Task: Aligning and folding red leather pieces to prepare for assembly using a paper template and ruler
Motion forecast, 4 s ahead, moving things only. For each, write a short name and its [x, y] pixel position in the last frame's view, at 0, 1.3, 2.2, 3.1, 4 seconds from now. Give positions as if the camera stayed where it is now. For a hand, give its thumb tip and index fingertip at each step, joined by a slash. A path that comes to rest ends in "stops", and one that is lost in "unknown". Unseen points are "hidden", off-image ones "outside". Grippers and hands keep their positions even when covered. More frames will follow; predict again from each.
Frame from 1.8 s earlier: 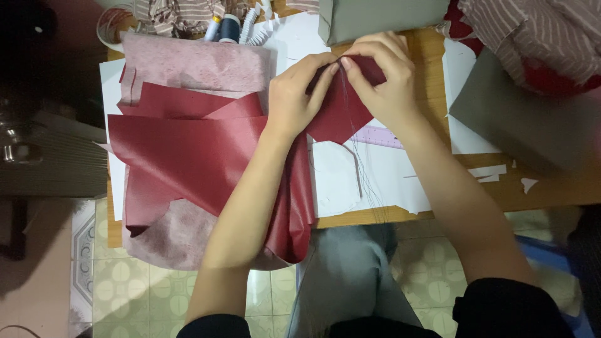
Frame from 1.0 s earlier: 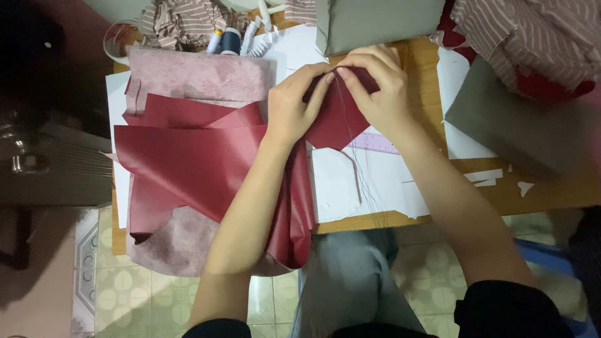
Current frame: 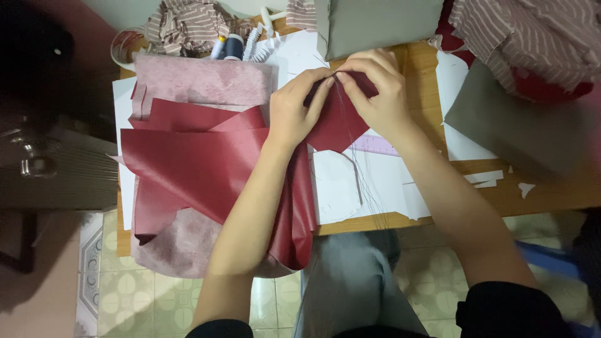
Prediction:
small rounded red leather pieces: [340, 111] [344, 111] [348, 121] [350, 115] [352, 115]
sewing needle with dark thread: hidden [338, 77] [345, 82] [360, 42] [352, 58]
left hand: [328, 82]/[330, 75] [331, 84]/[334, 80] [337, 93]/[339, 86] [336, 89]/[341, 79] [336, 88]/[340, 79]
right hand: [342, 70]/[342, 71] [357, 61]/[344, 75] [345, 87]/[345, 86] [355, 54]/[358, 56] [352, 59]/[353, 57]

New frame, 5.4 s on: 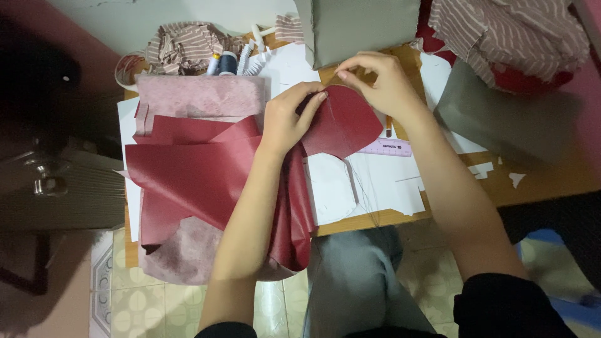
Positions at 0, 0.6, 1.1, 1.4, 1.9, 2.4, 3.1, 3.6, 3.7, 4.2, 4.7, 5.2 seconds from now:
small rounded red leather pieces: [340, 120] [340, 120] [340, 122] [339, 121] [340, 122] [340, 123] [340, 121] [337, 120] [337, 121] [329, 121] [327, 122] [328, 115]
sewing needle with dark thread: [337, 70] [352, 58] [360, 52] [363, 51] [366, 48] [370, 47] [378, 37] [380, 35] [381, 35] [386, 32] [393, 28] [395, 26]
left hand: [322, 95]/[324, 91] [322, 96]/[324, 92] [321, 96]/[323, 92] [321, 97]/[323, 92] [320, 96]/[323, 93] [321, 96]/[322, 94] [319, 97]/[322, 94] [311, 95]/[315, 95] [309, 95]/[312, 94] [297, 93]/[301, 91] [291, 95]/[296, 93] [290, 95]/[292, 90]
right hand: [340, 73]/[337, 75] [355, 62]/[352, 63] [364, 57]/[360, 57] [368, 55]/[364, 54] [370, 53]/[367, 54] [375, 51]/[371, 52] [382, 39]/[378, 38] [383, 40]/[380, 39] [383, 39]/[381, 38] [388, 38]/[386, 35] [394, 34]/[391, 30] [398, 31]/[395, 28]

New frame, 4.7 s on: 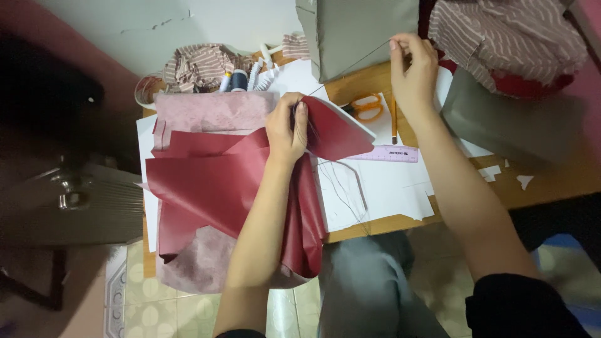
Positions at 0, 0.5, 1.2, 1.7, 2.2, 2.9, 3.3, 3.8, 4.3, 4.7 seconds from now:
sewing needle with dark thread: [392, 39] [394, 37] [376, 61] hidden hidden hidden hidden hidden hidden hidden
left hand: [298, 104]/[303, 102] [297, 105]/[299, 100] [300, 104]/[303, 101] [309, 101]/[317, 98] [318, 104]/[322, 99] [318, 105]/[324, 104] [317, 103]/[320, 99] [310, 106]/[312, 106] stops
right hand: [393, 44]/[390, 42] [396, 42]/[394, 39] [377, 63]/[375, 65] [335, 100]/[323, 87] [329, 108]/[318, 86] [328, 102]/[323, 94] stops

